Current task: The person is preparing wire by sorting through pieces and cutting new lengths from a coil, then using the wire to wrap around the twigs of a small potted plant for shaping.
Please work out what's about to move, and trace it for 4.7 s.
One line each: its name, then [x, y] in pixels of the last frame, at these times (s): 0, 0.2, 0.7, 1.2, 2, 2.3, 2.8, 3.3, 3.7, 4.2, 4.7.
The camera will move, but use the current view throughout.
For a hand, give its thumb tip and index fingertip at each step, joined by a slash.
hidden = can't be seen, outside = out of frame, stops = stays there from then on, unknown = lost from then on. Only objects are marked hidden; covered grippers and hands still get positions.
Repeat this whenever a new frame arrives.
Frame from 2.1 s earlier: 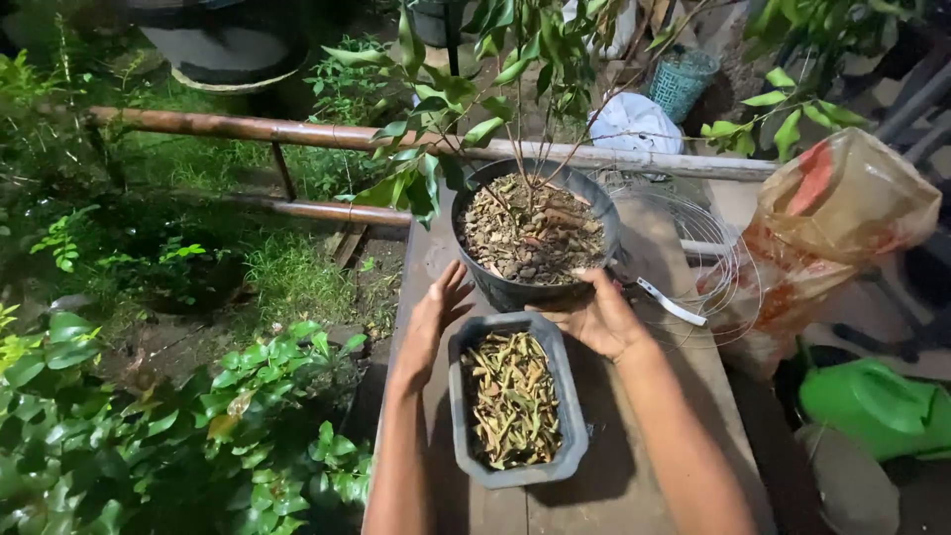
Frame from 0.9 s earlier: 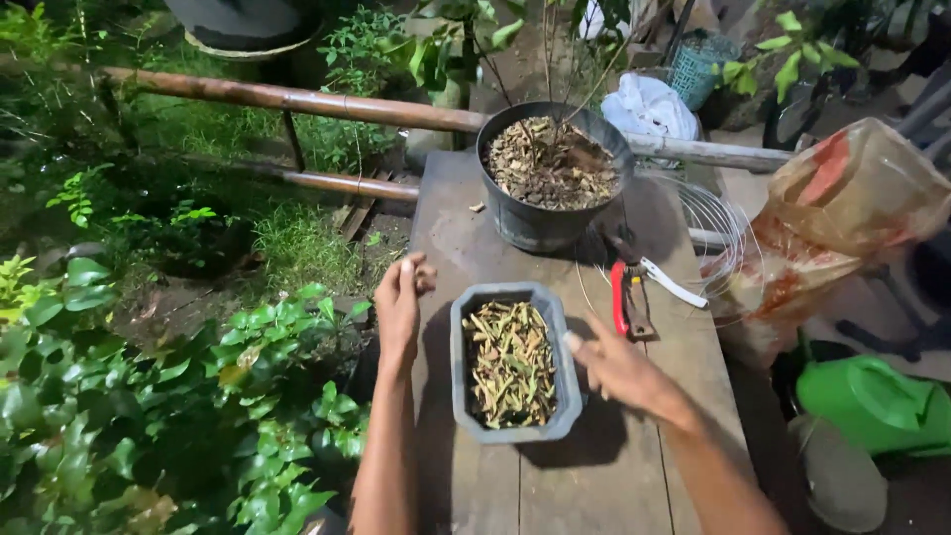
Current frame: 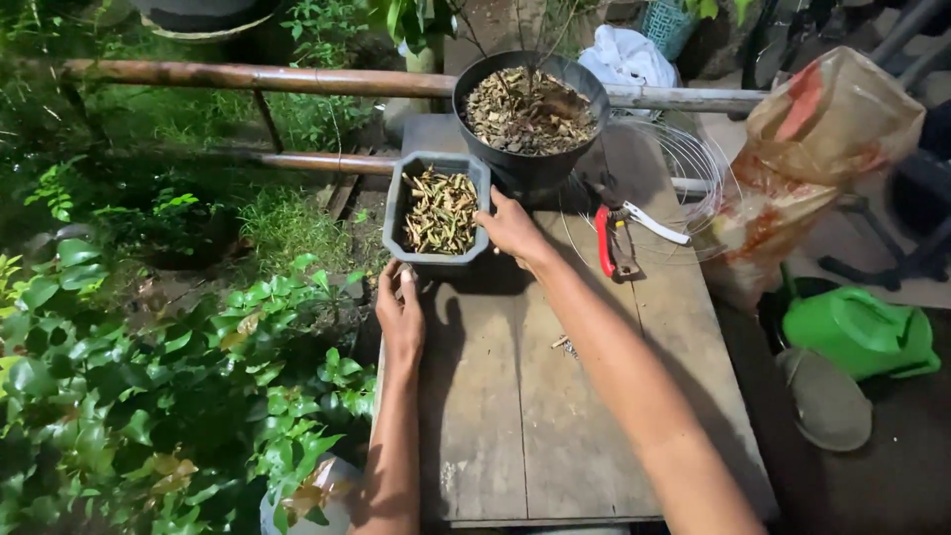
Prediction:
bunch of small bent wire scraps: [569, 348] [569, 348] [569, 348] [569, 348] [569, 348] [569, 348] [550, 329] [536, 307] [538, 308] [531, 310] [565, 303]
small pale twig cutting: [560, 342] [560, 342] [560, 342] [561, 341] [537, 260] hidden hidden hidden hidden hidden hidden
left hand: [403, 275]/[395, 257] [406, 277]/[385, 257] [402, 282]/[391, 260] [477, 296]/[487, 292] [486, 305]/[491, 300] [484, 308]/[490, 299] [493, 307]/[497, 299] [519, 323]/[520, 305] [514, 302]/[516, 290] [518, 315]/[512, 287] [577, 318]/[558, 271]
right hand: [472, 216]/[486, 188] [474, 210]/[481, 191] [577, 342]/[567, 331] [567, 343]/[569, 336] [546, 266]/[547, 259] [506, 195]/[495, 183] [545, 342]/[539, 313] [541, 324]/[544, 295] [555, 311]/[556, 293] [544, 317]/[550, 303] [610, 276]/[617, 273]

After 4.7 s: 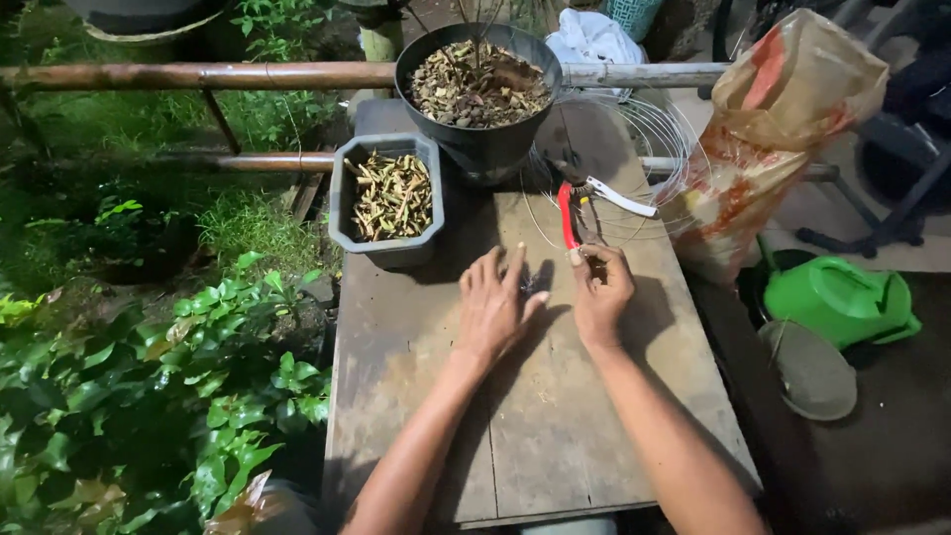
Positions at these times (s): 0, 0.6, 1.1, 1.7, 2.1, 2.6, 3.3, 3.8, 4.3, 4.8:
bunch of small bent wire scraps: [529, 284] [524, 269] [521, 258] [494, 250] [491, 247] [522, 237] stops
left hand: [544, 299]/[521, 251] [535, 248]/[517, 209] [514, 273]/[514, 261] [485, 257]/[482, 247] [482, 255]/[479, 246] [500, 261]/[500, 252] [500, 261]/[505, 265] [490, 252]/[496, 254] [502, 259]/[500, 259] [500, 268]/[502, 272]
right hand: [576, 252]/[583, 249] [571, 254]/[573, 247] [530, 271]/[527, 262] [491, 266]/[494, 244] [507, 242]/[502, 228] [512, 247]/[510, 255] [514, 252]/[508, 258] [505, 254]/[504, 251] [503, 256]/[500, 261] [501, 257]/[496, 259]

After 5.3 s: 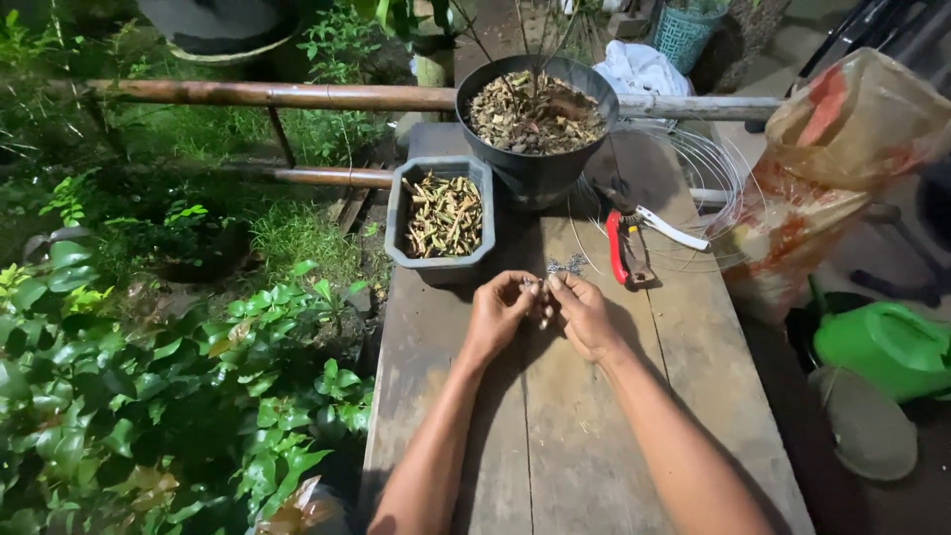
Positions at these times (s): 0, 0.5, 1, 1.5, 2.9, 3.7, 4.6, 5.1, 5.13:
left hand: [538, 290]/[538, 283] [538, 289]/[536, 284] [532, 288]/[534, 287] [541, 291]/[540, 290] [534, 301]/[531, 294] [543, 309]/[533, 306] [539, 292]/[540, 286] stops
right hand: [549, 279]/[544, 284] [547, 277]/[545, 282] [543, 282]/[539, 288] [558, 276]/[554, 285] [543, 285]/[546, 285] [561, 268]/[554, 282] [568, 268]/[563, 281] [550, 275]/[545, 286] [548, 275]/[543, 286]

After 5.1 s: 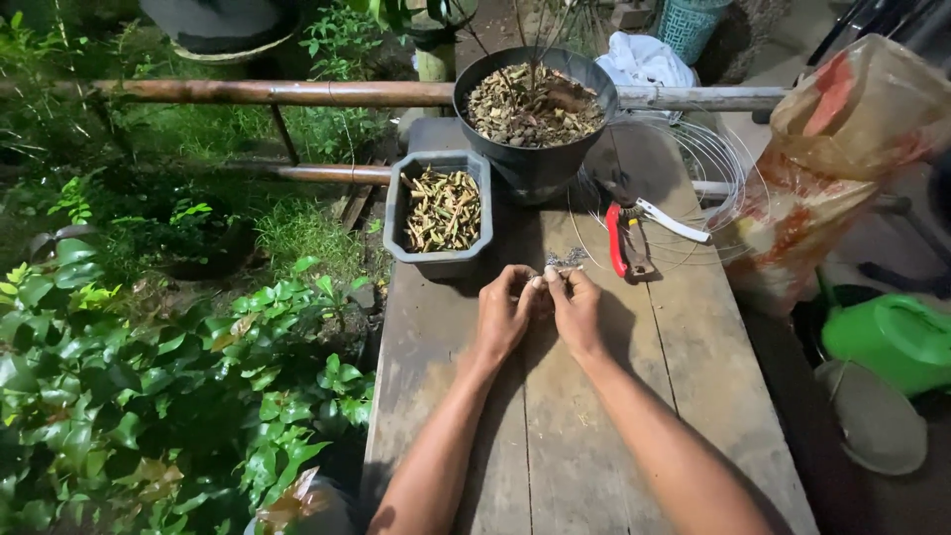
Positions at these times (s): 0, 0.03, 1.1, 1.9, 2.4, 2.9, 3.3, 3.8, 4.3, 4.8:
left hand: [537, 281]/[535, 275] [537, 281]/[535, 274] [538, 295]/[539, 282] [536, 286]/[530, 278] [532, 290]/[529, 288] [530, 289]/[529, 293] [531, 292]/[529, 293] [530, 297]/[527, 294] [528, 299]/[518, 295] [527, 300]/[517, 293]
right hand: [551, 268]/[546, 278] [549, 267]/[544, 279] [546, 273]/[545, 279] [556, 266]/[549, 278] [541, 276]/[544, 277] [543, 272]/[543, 275] [549, 274]/[548, 277] [552, 261]/[543, 273] [555, 256]/[544, 275] [563, 252]/[555, 265]

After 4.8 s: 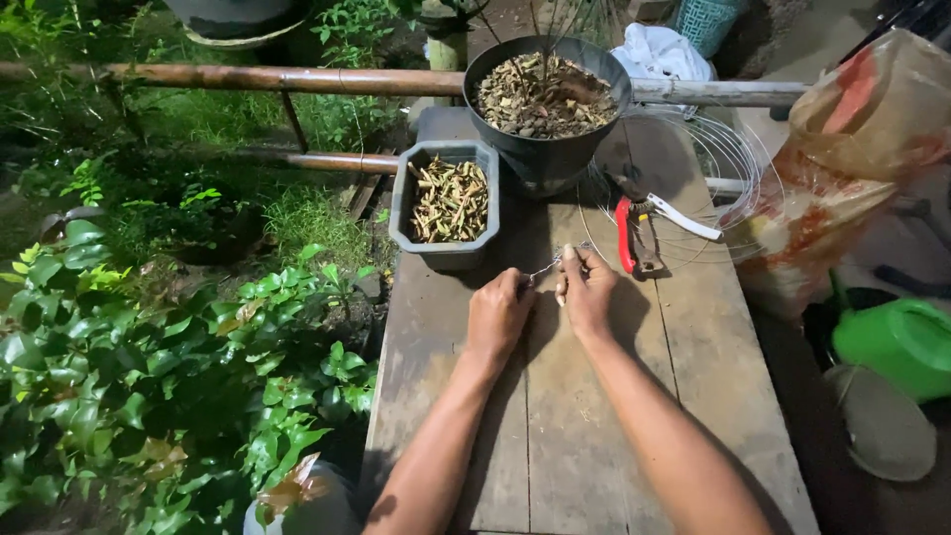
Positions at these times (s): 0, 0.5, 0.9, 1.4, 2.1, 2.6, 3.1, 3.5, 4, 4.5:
left hand: [530, 294]/[521, 286] [521, 287]/[516, 280] [526, 280]/[522, 283] [522, 273]/[519, 285] [520, 269]/[520, 285] [534, 277]/[529, 285] stops
right hand: [568, 246]/[559, 259] [560, 252]/[555, 269] [551, 256]/[551, 263] [543, 261]/[537, 267] [545, 261]/[542, 271] [558, 252]/[547, 267] [563, 249]/[553, 263] [572, 248]/[562, 257] [585, 242]/[568, 251] [570, 246]/[566, 251]

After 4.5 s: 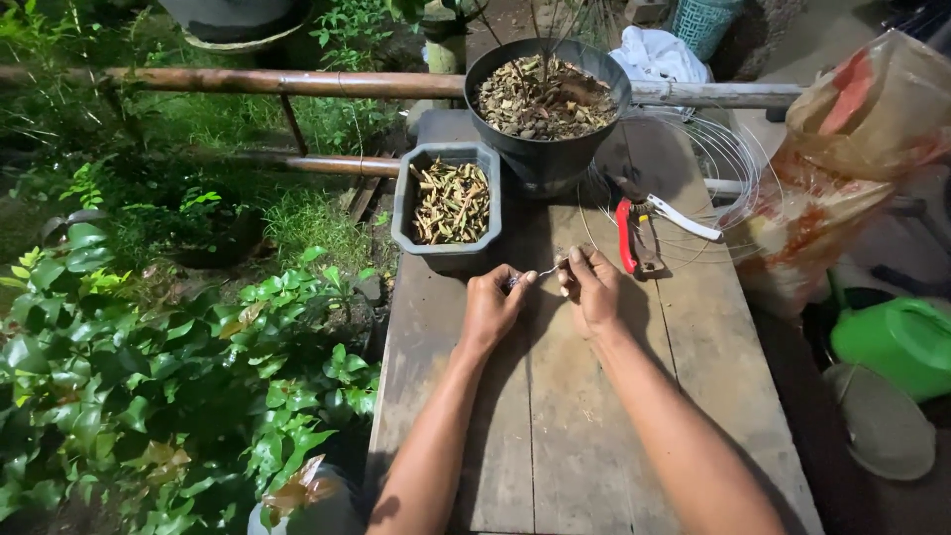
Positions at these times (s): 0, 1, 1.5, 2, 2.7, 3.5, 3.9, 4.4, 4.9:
left hand: [531, 275]/[525, 287] [538, 276]/[534, 286] [534, 274]/[530, 260] [536, 271]/[533, 265] [536, 276]/[530, 273] [533, 275]/[527, 291] [528, 279]/[520, 295] [499, 284]/[500, 302] [483, 341]/[485, 339]
right hand: [572, 247]/[568, 252] [553, 258]/[553, 263] [560, 251]/[560, 261] [547, 259]/[547, 265] [563, 255]/[558, 264] [539, 264]/[536, 271] [559, 261]/[552, 269] [579, 250]/[570, 260] [566, 254]/[560, 267]

